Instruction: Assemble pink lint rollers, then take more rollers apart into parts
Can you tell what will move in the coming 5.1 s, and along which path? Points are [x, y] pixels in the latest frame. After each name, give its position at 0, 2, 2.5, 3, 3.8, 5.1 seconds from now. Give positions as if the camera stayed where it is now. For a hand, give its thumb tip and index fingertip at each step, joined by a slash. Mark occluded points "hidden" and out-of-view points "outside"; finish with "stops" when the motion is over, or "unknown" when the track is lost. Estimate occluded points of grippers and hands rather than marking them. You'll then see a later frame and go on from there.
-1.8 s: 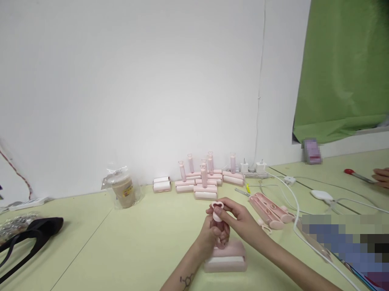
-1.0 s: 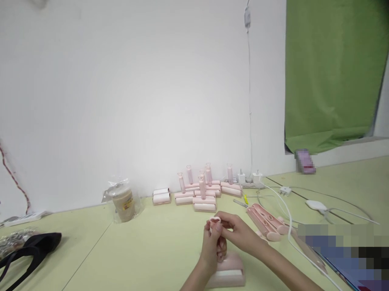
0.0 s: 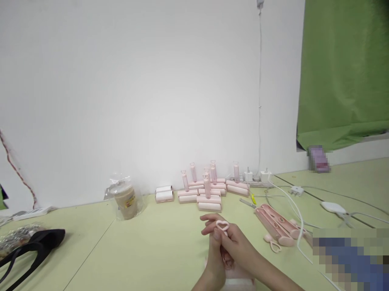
pink lint roller with heart-topped handle: [235, 276] [187, 204] stops
white adhesive roll: [164, 195] [167, 195] [167, 199] [176, 249] [231, 267] [244, 269]
white adhesive roll: [163, 189] [167, 188] [167, 192] [175, 231] [222, 232] [222, 232]
translucent pink roller cover: [165, 200] [169, 198] [168, 203] [183, 259] [226, 277] [190, 247]
left hand: [215, 228]/[228, 235] [171, 187]/[165, 185] [168, 191]/[164, 189] [174, 235]/[173, 228] [217, 263]/[208, 241] [180, 237]/[177, 222]

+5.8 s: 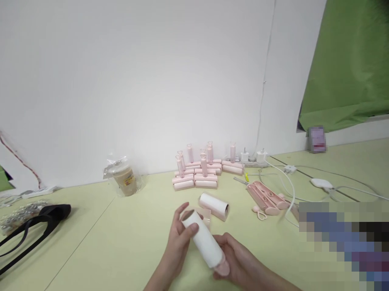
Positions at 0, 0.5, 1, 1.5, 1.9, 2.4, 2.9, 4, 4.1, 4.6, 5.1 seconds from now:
white adhesive roll: [202, 238] [212, 261] [218, 251] [198, 240] [213, 224] [216, 235] [208, 240] [207, 237] [207, 237] [204, 236] [196, 231]
round pink end cap: [222, 267] [221, 230] [223, 240] hidden hidden hidden hidden hidden hidden hidden hidden
round pink end cap: [230, 243] [235, 240] [235, 237] [233, 225] [222, 236] [221, 251] [214, 267] [211, 263] [210, 263] [208, 263] hidden
pink roller frame: [262, 199] [262, 199] [262, 199] [262, 199] [262, 199] [262, 199] [262, 199] [262, 199] [262, 199] [262, 199] [254, 193]
translucent pink roller handle: hidden hidden hidden hidden hidden hidden hidden [252, 194] [253, 191] [233, 212] [234, 218]
left hand: [197, 223]/[190, 205] [223, 252]/[212, 227] [229, 261]/[216, 225] [193, 215]/[194, 214] [205, 210]/[217, 214] [203, 214]/[219, 214] [205, 221]/[208, 222] unknown
right hand: [213, 233]/[206, 240] [219, 223]/[216, 222] [217, 227]/[217, 235] [231, 214]/[228, 201] [223, 259]/[197, 252] [218, 256]/[213, 224] [219, 271]/[192, 247] [250, 193]/[254, 194] [251, 192]/[254, 191] [236, 195]/[237, 198] [245, 185]/[249, 189]

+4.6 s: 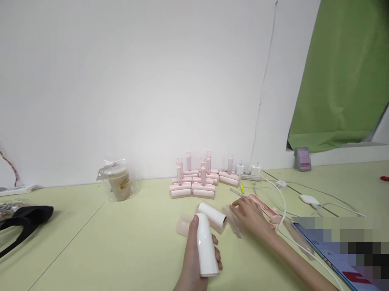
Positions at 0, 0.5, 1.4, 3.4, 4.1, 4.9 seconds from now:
white adhesive roll: [205, 245] [197, 239] [212, 253] [200, 247] [217, 251] [216, 263]
translucent pink roller cover: [185, 226] [185, 226] [185, 226] hidden [219, 265] [219, 266]
pink roller frame: [263, 209] [252, 204] [228, 253] [213, 243] [214, 238] [216, 249]
left hand: [196, 215]/[213, 233] [186, 214]/[200, 226] [197, 225]/[212, 223] unknown
right hand: [234, 205]/[234, 208] [243, 196]/[246, 200] [222, 228]/[219, 240] [213, 250]/[207, 238] [222, 235]/[213, 235] [223, 239]/[216, 237]

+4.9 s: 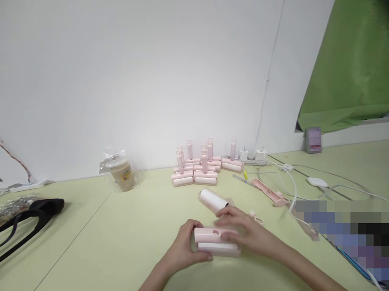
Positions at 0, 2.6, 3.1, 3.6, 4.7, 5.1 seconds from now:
white adhesive roll: [218, 247] [217, 248] [218, 250] [220, 250] [224, 254] [221, 253]
translucent pink roller cover: [219, 252] [217, 255] [218, 257] [219, 256] [223, 260] [221, 259]
pink roller frame: [216, 235] [218, 239] [219, 240] [221, 240] [224, 243] [223, 243]
translucent pink roller handle: hidden [214, 215] [222, 220] [216, 216] [218, 223] [219, 227]
pink heart-loop handle cap: [255, 217] hidden hidden hidden [258, 218] [247, 204]
right hand: [224, 225]/[217, 223] [220, 229]/[221, 227] [224, 232]/[217, 231] [222, 236]/[214, 228] [258, 218]/[243, 209] [244, 200]/[241, 202]

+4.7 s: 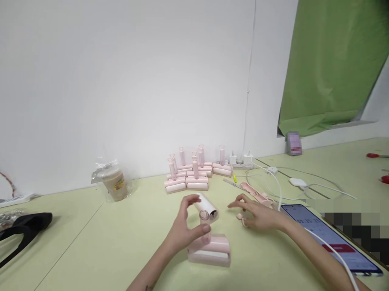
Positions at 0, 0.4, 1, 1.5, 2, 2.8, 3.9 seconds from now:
pink heart-loop handle cap: [243, 220] [232, 206] [202, 208] [202, 209] [203, 208] [203, 216] [204, 214]
left hand: [208, 228]/[199, 199] [216, 230]/[215, 227] [213, 229]/[215, 229] [194, 209]/[208, 233] [194, 207]/[209, 222] unknown
right hand: [245, 220]/[232, 212] [230, 203]/[229, 206] [200, 208]/[202, 209] [201, 209]/[206, 212] [196, 210]/[189, 210] [196, 223]/[187, 227] [191, 222]/[179, 229]

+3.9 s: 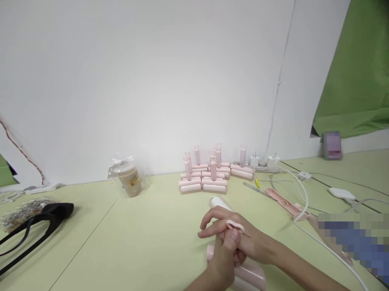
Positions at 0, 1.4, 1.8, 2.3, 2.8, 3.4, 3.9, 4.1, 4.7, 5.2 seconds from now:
white adhesive roll: [242, 283] [199, 201] stops
white adhesive roll: [221, 206] [223, 233] [240, 223] [241, 239] [229, 262] [234, 260] [215, 238] [214, 231] [225, 243] [223, 242]
translucent pink roller cover: hidden [221, 231] [211, 216] [207, 224] [213, 226] stops
round pink end cap: hidden hidden [230, 232] [233, 255] [234, 222] [226, 224] hidden hidden hidden hidden
round pink end cap: hidden hidden [233, 237] [240, 261] [242, 234] [245, 259] [247, 262] [243, 244] [234, 261] [232, 256]
pink roller frame: [242, 269] [197, 194] stops
translucent pink roller handle: [236, 253] [194, 181] stops
pink heart-loop handle cap: [235, 227] [193, 168] stops
left hand: [231, 228]/[236, 247] [223, 220]/[211, 217] [211, 213]/[202, 198] [210, 225]/[197, 208] [219, 230]/[217, 219] [223, 234]/[227, 225] [206, 217]/[209, 214] [202, 215]/[206, 216] [216, 230]/[227, 233] [218, 231]/[226, 232]
right hand: [216, 233]/[202, 239] [233, 231]/[223, 233] [239, 219]/[228, 220] [240, 229]/[224, 236] [238, 221]/[232, 213] [236, 228]/[224, 221] [246, 271]/[239, 254] [245, 253]/[238, 242] [240, 269]/[230, 251] [239, 261]/[230, 250]

